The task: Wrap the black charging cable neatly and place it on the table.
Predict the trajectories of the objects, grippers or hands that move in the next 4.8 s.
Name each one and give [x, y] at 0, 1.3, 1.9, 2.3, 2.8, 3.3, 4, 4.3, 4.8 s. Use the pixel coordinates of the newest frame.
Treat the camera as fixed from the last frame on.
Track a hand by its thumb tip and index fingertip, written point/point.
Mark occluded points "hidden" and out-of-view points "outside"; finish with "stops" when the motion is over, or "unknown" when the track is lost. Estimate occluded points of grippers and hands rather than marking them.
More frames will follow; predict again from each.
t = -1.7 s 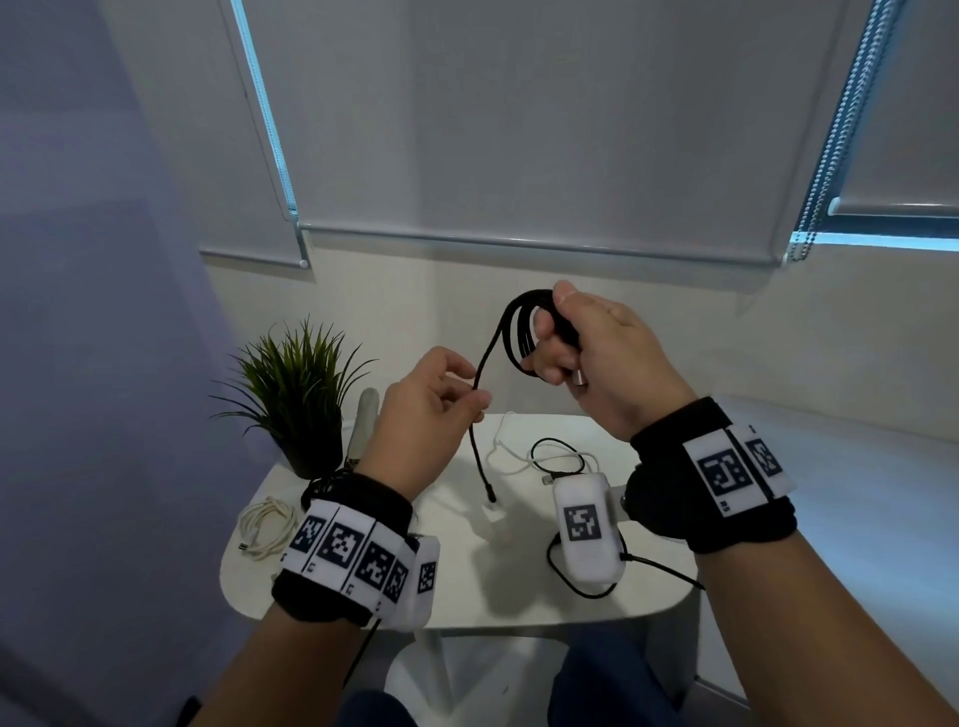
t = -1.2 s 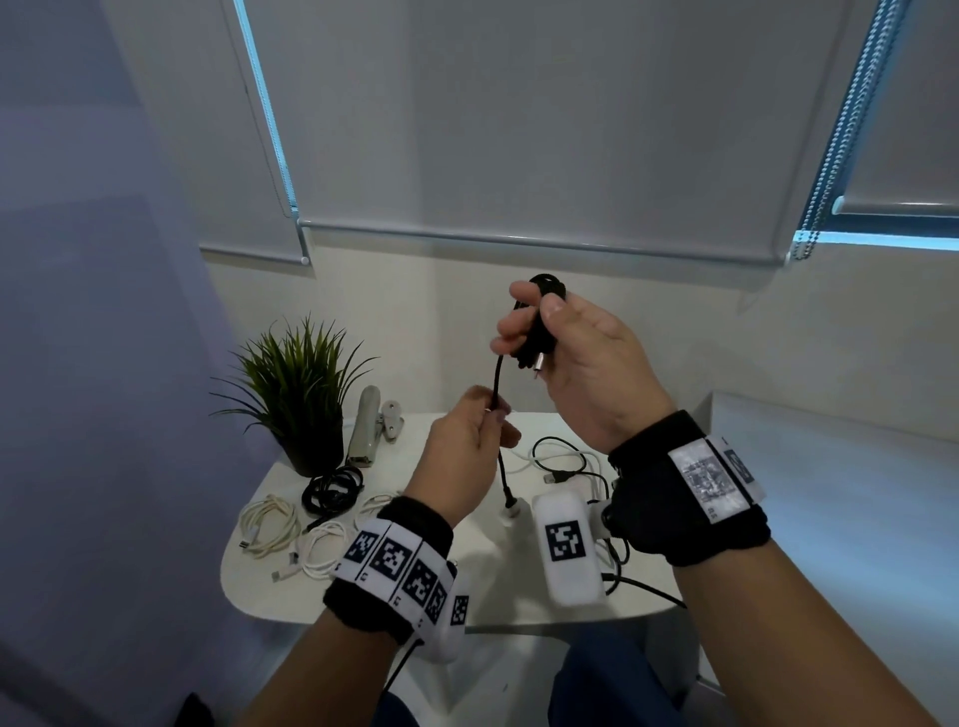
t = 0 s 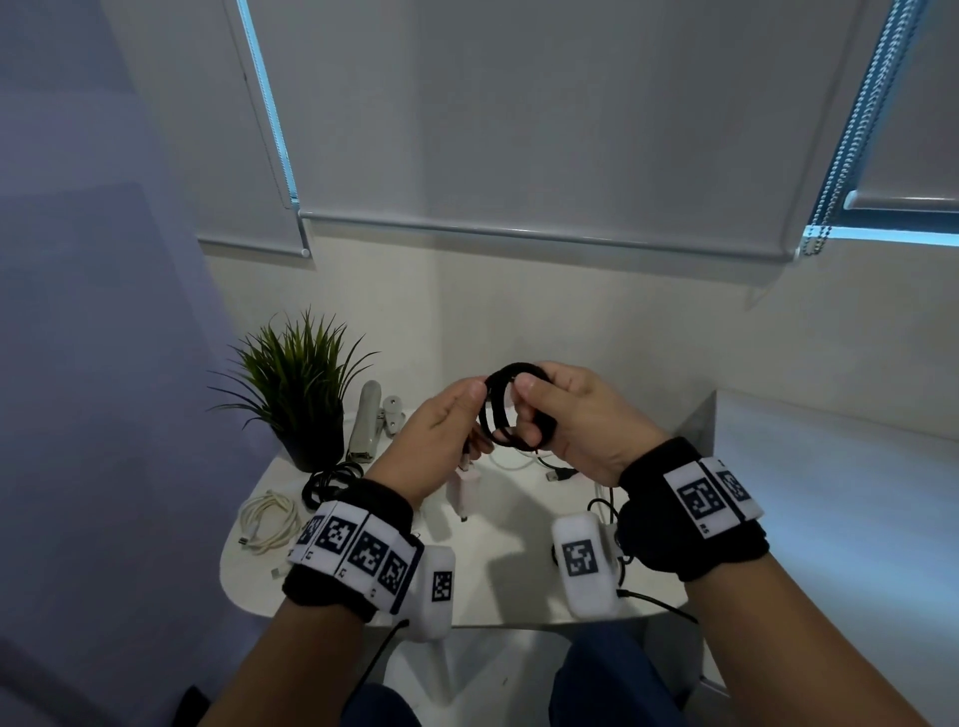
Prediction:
black charging cable with white plug adapter: [515, 405] [503, 435] [479, 445] [495, 446] [497, 429] [478, 403] [475, 422] stops
left hand: [479, 382]/[509, 391] [490, 391]/[510, 376] [472, 406]/[462, 415] [482, 399]/[480, 418] [477, 381]/[478, 403] [446, 358]/[449, 376] [453, 381]/[451, 395] [445, 377]/[450, 391] [447, 390]/[451, 387]
right hand: [514, 381]/[516, 401] [562, 413]/[536, 410] [517, 421]/[520, 428] [499, 437]/[518, 433] [502, 416]/[496, 409] [509, 439]/[501, 445] [492, 439]/[499, 441] [490, 419]/[497, 423] [496, 420]/[503, 413]

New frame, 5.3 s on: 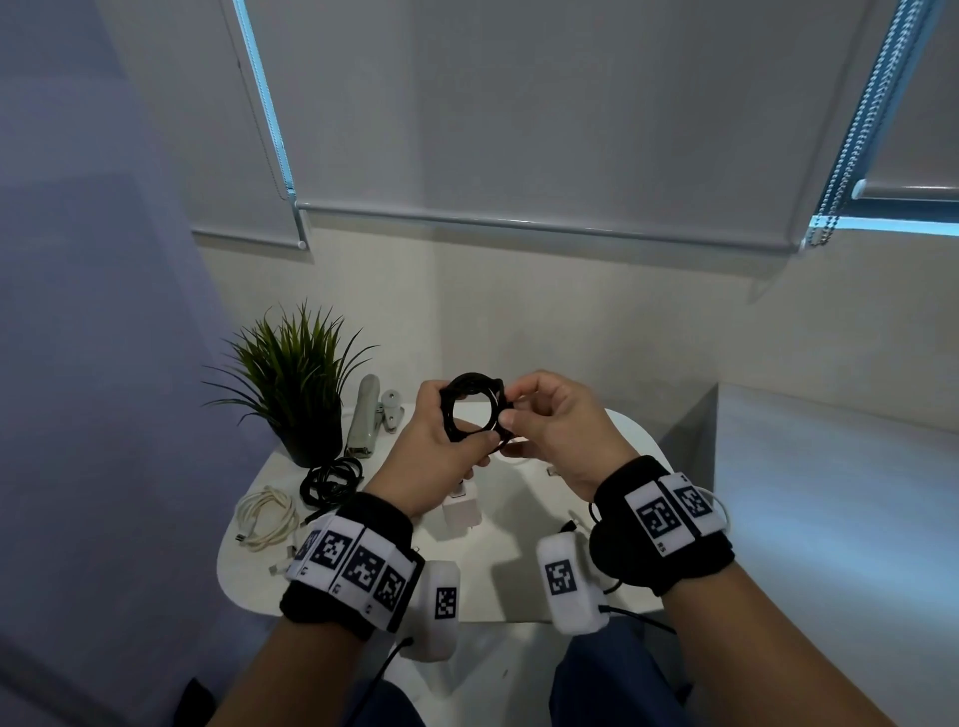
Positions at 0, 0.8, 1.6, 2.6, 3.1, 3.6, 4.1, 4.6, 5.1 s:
black charging cable with white plug adapter: [475, 409] [481, 408] [480, 412] [470, 441] [467, 439] [463, 439] [470, 432] [471, 436] [476, 445]
left hand: [497, 428]/[472, 392] [496, 412]/[473, 388] [487, 421]/[473, 395] [456, 427]/[460, 428] [455, 394]/[450, 426] [444, 395]/[452, 421] [453, 388]/[450, 425] [460, 403]/[458, 430] [468, 426]/[472, 432]
right hand: [500, 419]/[502, 405] [502, 405]/[506, 395] [504, 408]/[512, 412] [490, 436]/[485, 417] [472, 429]/[471, 434] [476, 452]/[469, 431] [478, 438]/[488, 414] [489, 439]/[472, 423] [502, 441]/[479, 417]

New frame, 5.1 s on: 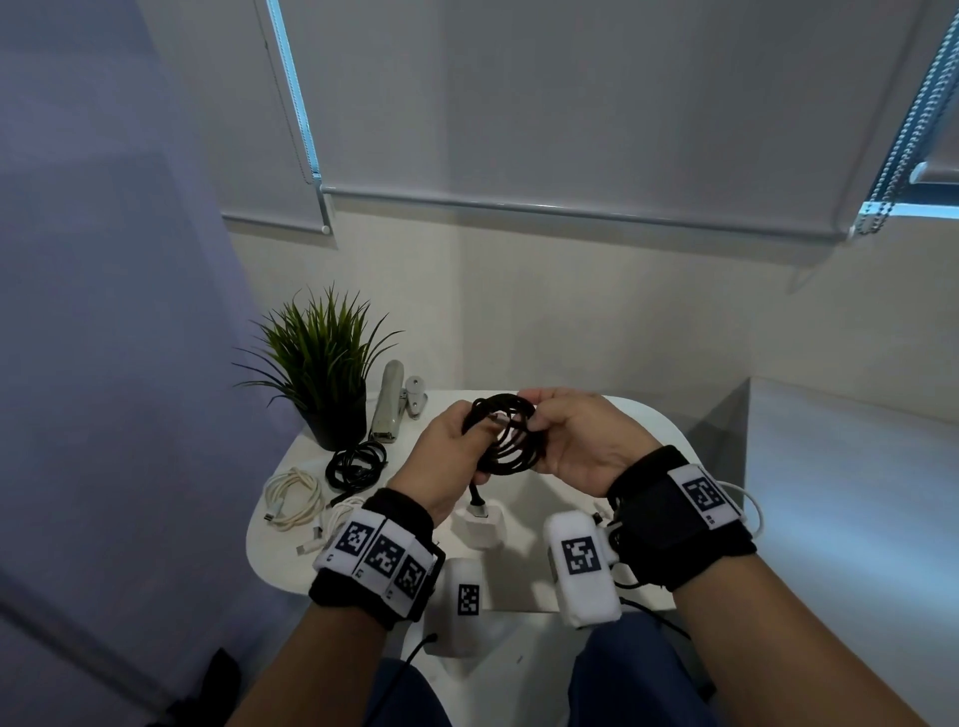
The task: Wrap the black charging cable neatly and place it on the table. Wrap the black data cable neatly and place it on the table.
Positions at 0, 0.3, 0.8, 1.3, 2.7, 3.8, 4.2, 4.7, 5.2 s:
black charging cable with white plug adapter: [505, 433] [510, 424] [514, 425] [518, 425] [447, 461] [552, 556] stops
thin black USB data cable: [598, 519] [598, 519] [598, 519] [598, 519] [598, 519] [626, 500] [639, 512] [660, 468] [623, 459]
left hand: [495, 415]/[499, 420] [501, 428]/[493, 418] [491, 399]/[502, 407] [486, 388]/[506, 387] [481, 506]/[449, 471] [536, 487]/[518, 458] [624, 507]/[634, 480] [640, 415]/[643, 424] [586, 371]/[594, 373]
right hand: [530, 431]/[508, 405] [520, 413]/[518, 391] [529, 404]/[508, 401] [512, 422]/[497, 399] [482, 468]/[486, 460] [601, 440]/[602, 452] [653, 515]/[662, 531] [660, 466]/[660, 480] [626, 464]/[620, 470]

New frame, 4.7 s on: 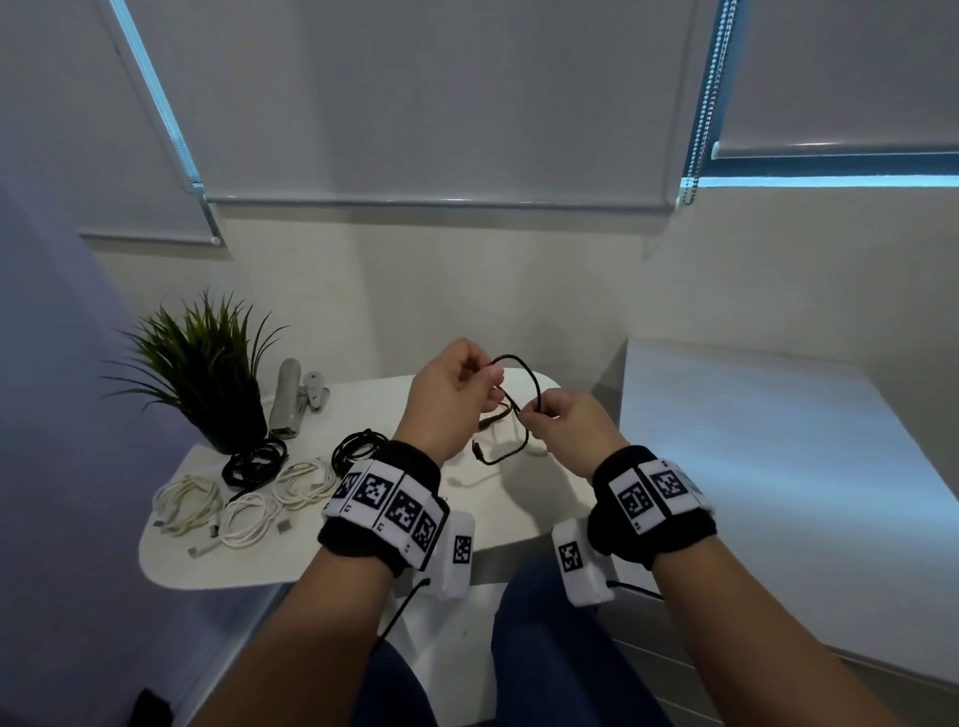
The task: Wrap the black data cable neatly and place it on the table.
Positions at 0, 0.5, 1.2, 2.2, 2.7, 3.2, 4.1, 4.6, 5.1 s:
thin black USB data cable: [509, 409] [475, 405] [433, 374] [472, 367] [474, 357] [497, 378] [485, 348] [524, 347] [452, 341]
left hand: [493, 368]/[492, 374] [434, 333]/[436, 332] [393, 365]/[395, 339] [425, 417]/[465, 417] [453, 398]/[462, 393] [474, 384]/[470, 400] [479, 410]/[474, 415] [469, 419]/[484, 420] [430, 337]/[437, 339]
right hand: [523, 413]/[525, 425] [497, 416]/[492, 422] [509, 375]/[501, 371] [546, 309]/[536, 306] [559, 289]/[543, 289] [505, 334]/[491, 337] [525, 279]/[503, 290] [517, 313]/[496, 310] [475, 345]/[483, 387]

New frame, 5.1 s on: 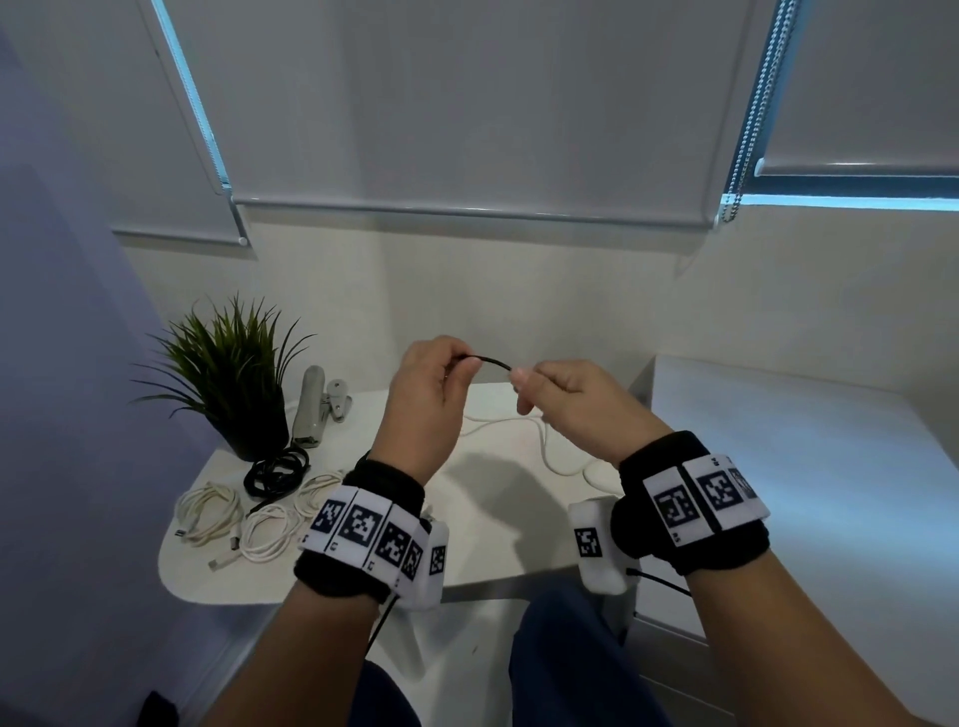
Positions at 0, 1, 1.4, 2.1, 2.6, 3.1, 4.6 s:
thin black USB data cable: [493, 363] [563, 351] [485, 393] [506, 389] [513, 386] [499, 387] [505, 400]
left hand: [467, 356]/[474, 358] [528, 430]/[530, 443] [475, 377]/[477, 387] [482, 359]/[479, 401] [467, 383]/[478, 398] [463, 380]/[484, 386] [439, 390]/[438, 389]
right hand: [515, 367]/[522, 411] [546, 343]/[537, 362] [500, 382]/[501, 419] [527, 368]/[511, 376] [541, 363]/[529, 373] [524, 372]/[517, 387] [534, 388]/[517, 388]

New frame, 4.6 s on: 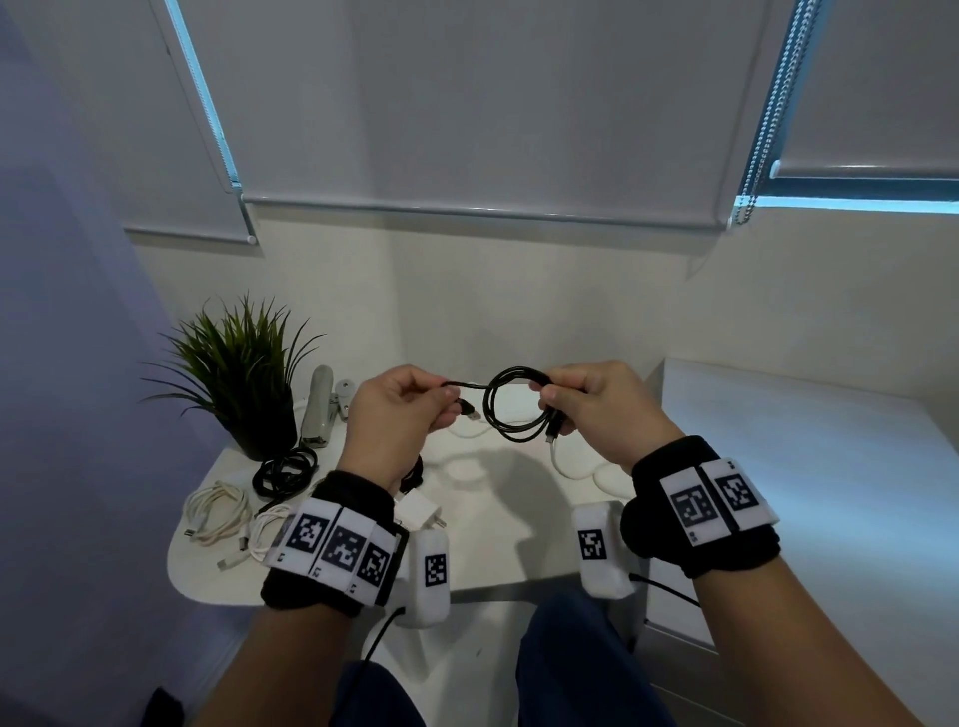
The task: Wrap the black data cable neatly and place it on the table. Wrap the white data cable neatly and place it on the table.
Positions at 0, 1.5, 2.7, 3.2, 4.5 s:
thin black USB data cable: [517, 403] [497, 395] [478, 394] [485, 383] [444, 478]
left hand: [450, 392]/[450, 391] [503, 421]/[493, 416] [467, 371]/[488, 408] [458, 360]/[489, 371] [423, 477]/[424, 474]
right hand: [546, 391]/[529, 391] [525, 383]/[519, 391] [503, 404]/[512, 375] [500, 404]/[496, 381] [470, 458]/[480, 467]

